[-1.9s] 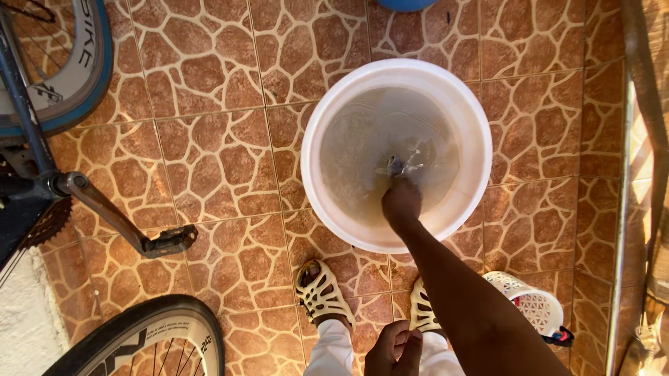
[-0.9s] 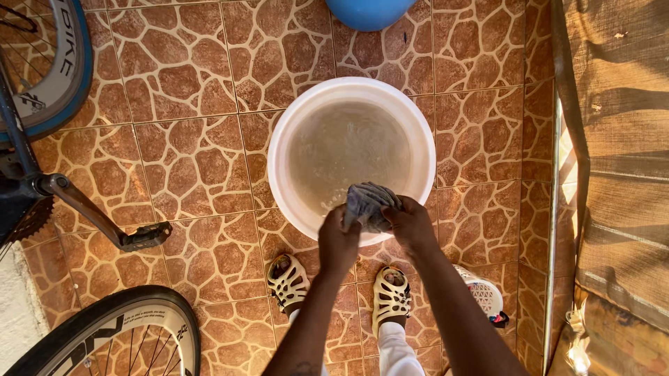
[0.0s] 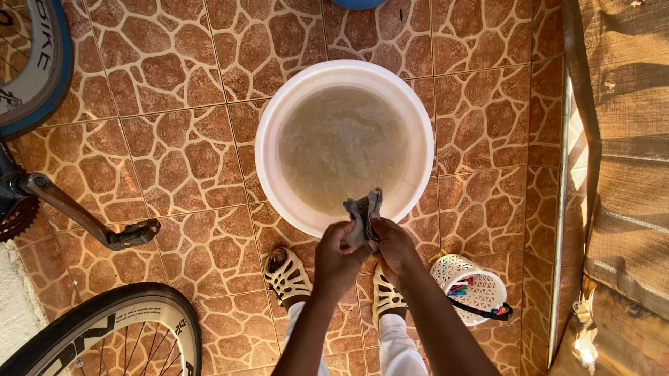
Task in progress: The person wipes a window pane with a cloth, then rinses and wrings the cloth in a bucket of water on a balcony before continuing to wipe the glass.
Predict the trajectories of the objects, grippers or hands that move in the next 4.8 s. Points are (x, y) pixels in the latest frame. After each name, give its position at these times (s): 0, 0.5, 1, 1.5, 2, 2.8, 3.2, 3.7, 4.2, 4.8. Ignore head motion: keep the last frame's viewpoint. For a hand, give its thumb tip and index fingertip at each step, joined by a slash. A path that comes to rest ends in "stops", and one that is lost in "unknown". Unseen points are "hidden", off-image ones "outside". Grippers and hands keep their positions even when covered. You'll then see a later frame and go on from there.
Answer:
grey cloth with blue pattern: (363, 217) (373, 208) (377, 254) (371, 213) (392, 223) (397, 267) (383, 247) (391, 293) (397, 307) (402, 270)
left hand: (372, 242)/(359, 225) (385, 212)/(389, 220) (394, 255)/(396, 244) (356, 218)/(360, 201) (373, 238)/(377, 210) (401, 291)/(392, 272) (375, 254)/(372, 234) (404, 312)/(394, 296) (412, 344)/(403, 314) (392, 275)/(403, 244)
right hand: (374, 215)/(361, 218) (369, 238)/(373, 208) (398, 251)/(381, 205) (375, 231)/(373, 216) (388, 250)/(407, 197) (411, 281)/(400, 254) (386, 275)/(382, 262) (414, 325)/(410, 280) (409, 316)/(405, 295) (403, 297)/(401, 286)

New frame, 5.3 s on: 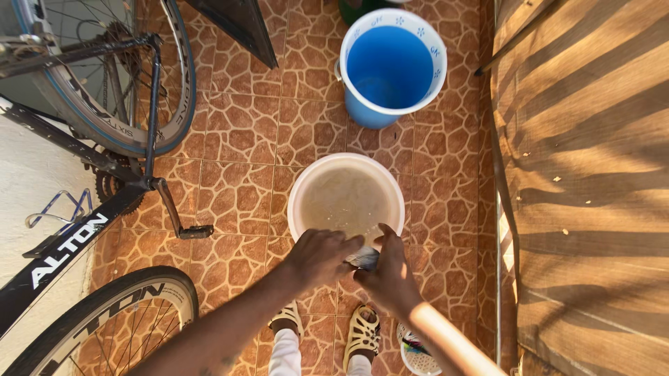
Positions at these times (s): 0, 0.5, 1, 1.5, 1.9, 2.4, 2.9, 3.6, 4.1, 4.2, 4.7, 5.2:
grey cloth with blue pattern: (363, 257) (329, 346) (352, 276) (364, 249) (325, 149) outside outside hidden hidden hidden hidden hidden
left hand: (351, 268)/(361, 237) (358, 345)/(352, 343) (360, 311)/(343, 257) (351, 269)/(356, 219) (335, 208)/(323, 171) outside outside unknown
right hand: (359, 274)/(380, 223) (349, 317)/(340, 302) (357, 269)/(358, 259) (357, 270)/(357, 245) (388, 191)/(408, 129) (296, 320)/(297, 285) outside unknown

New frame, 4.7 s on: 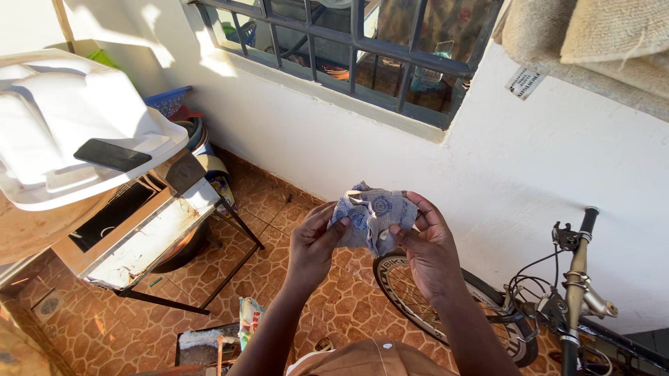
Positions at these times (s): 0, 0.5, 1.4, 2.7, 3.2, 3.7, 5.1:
grey cloth with blue pattern: (372, 218) (297, 187) (293, 199) (329, 191) (325, 204) (322, 205) (333, 194)
left hand: (346, 223)/(351, 204) (271, 169)/(280, 162) (272, 158)/(280, 154) (314, 190)/(319, 169) (307, 185)/(311, 181) (304, 188)/(307, 185) (306, 177)/(309, 169)
right hand: (395, 229)/(406, 195) (320, 209)/(338, 189) (318, 186)/(313, 177) (345, 186)/(346, 179) (344, 195)/(345, 187) (347, 199)/(347, 189) (368, 176)/(372, 153)

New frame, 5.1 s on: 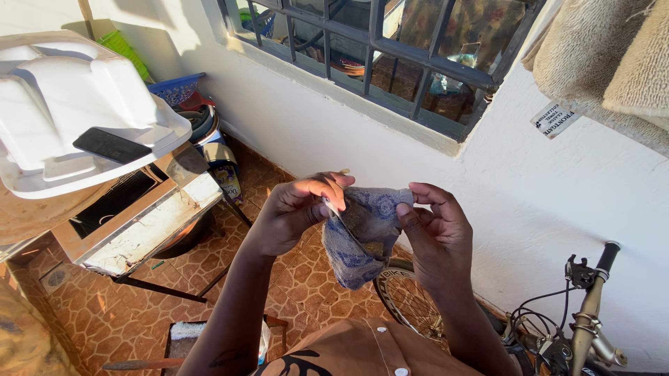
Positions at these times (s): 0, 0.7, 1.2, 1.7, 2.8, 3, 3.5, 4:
left hand: (334, 210)/(338, 202) (335, 188)/(346, 181) (357, 190)/(361, 175) (361, 198)/(369, 181) (356, 198)/(356, 185) (360, 206)/(360, 194) (374, 197)/(375, 176) (372, 194)/(379, 179)
right hand: (403, 213)/(410, 187) (400, 207)/(396, 187) (373, 202)/(367, 196) (376, 200)/(372, 198) (389, 206)/(383, 192) (397, 200)/(404, 170) (395, 202)/(405, 167) (389, 196)/(393, 174)

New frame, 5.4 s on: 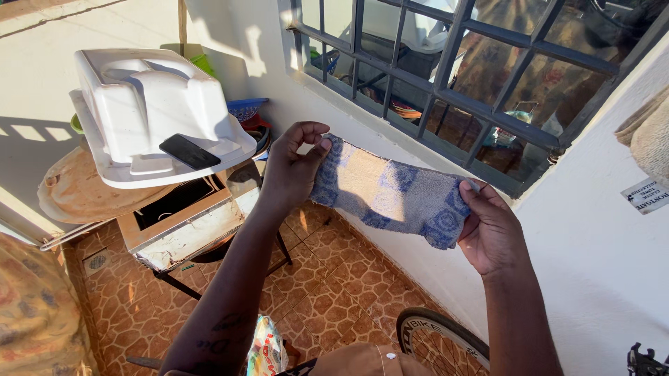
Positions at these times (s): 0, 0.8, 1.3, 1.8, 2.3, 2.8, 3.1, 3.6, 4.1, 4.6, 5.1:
grey cloth with blue pattern: (389, 191) (360, 164) (382, 168) (372, 168) (377, 143) (396, 130) (415, 130) outside outside outside outside
left hand: (329, 146)/(328, 133) (371, 172)/(370, 165) (378, 175)/(370, 160) (363, 156)/(371, 163) (367, 123)/(379, 131) (386, 113)/(401, 124) (407, 103)/(422, 116) outside outside outside outside
right hand: (470, 186)/(459, 181) (390, 172)/(382, 174) (397, 160)/(395, 162) (384, 145)/(384, 146) (395, 130)/(398, 131) (410, 117)/(417, 116) (438, 118)/(453, 114) (434, 107)/(448, 112) (419, 85)/(430, 90) (418, 73)/(430, 78) (412, 80)/(421, 86)

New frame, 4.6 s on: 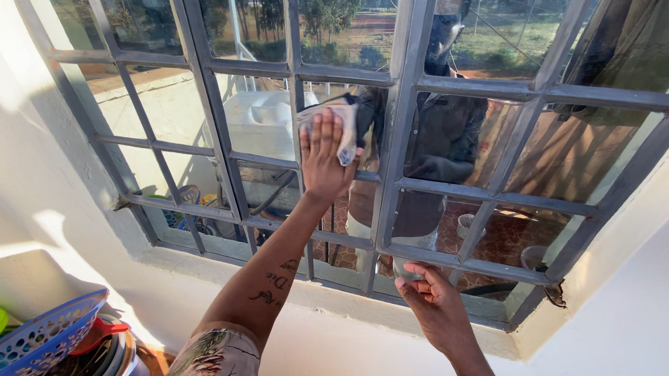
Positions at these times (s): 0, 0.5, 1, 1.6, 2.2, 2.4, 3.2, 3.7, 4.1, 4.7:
grey cloth with blue pattern: (329, 127) (322, 125) (357, 126) (373, 177) (316, 176) (358, 184) (425, 159) (413, 178) (417, 176) (446, 161)
left hand: (363, 145)/(339, 111) (355, 148)/(326, 120) (383, 152)/(356, 120) (393, 194)/(379, 160) (346, 189)/(321, 164) (367, 205)/(356, 178) (449, 181)/(431, 144) (437, 193)/(422, 155) (443, 194)/(424, 158) (484, 191)/(471, 154)
right hand: (400, 282)/(405, 268) (387, 287)/(391, 275) (390, 296)/(395, 280) (391, 301)/(399, 279) (399, 301)/(405, 283) (393, 302)/(398, 285) (431, 314)/(435, 300) (445, 322)/(447, 313) (443, 330)/(444, 321) (454, 328)/(453, 318)

